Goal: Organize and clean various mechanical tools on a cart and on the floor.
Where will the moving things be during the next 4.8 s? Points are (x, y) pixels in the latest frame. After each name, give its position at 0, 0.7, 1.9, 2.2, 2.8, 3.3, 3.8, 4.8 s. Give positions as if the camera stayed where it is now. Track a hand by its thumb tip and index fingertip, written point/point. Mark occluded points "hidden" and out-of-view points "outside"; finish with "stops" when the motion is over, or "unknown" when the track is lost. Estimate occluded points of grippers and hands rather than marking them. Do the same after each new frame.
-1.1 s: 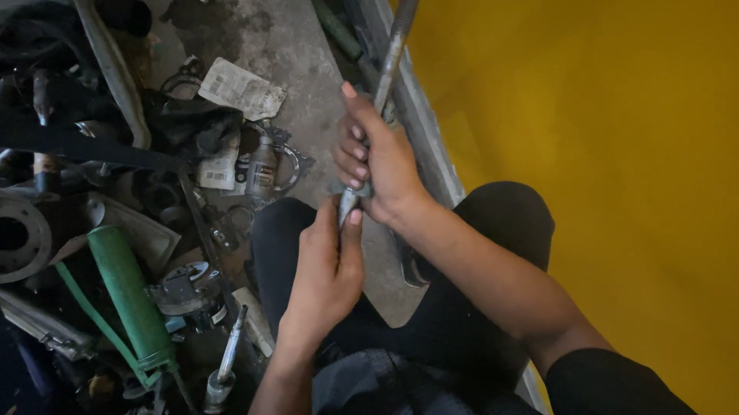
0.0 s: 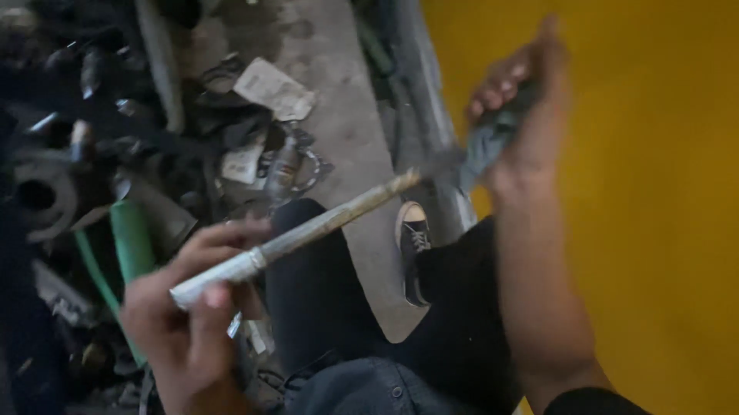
long straight metal rod: (352, 209) (241, 231) (330, 163) (289, 215) (261, 208) (252, 191) outside hidden
grey-green rag: (494, 136) (266, 278) (260, 261) (219, 362) (202, 373) (232, 343) outside hidden
L-shaped steel socket wrench: hidden outside outside outside outside (309, 307) (306, 44) hidden
left hand: (231, 262)/(247, 246) (197, 212)/(206, 203) outside outside outside (167, 198)/(223, 221) outside unknown
right hand: (543, 41)/(516, 102) (225, 170)/(242, 230) (338, 50)/(348, 101) (280, 82)/(298, 132) (240, 73)/(262, 127) (193, 11)/(245, 86) outside unknown

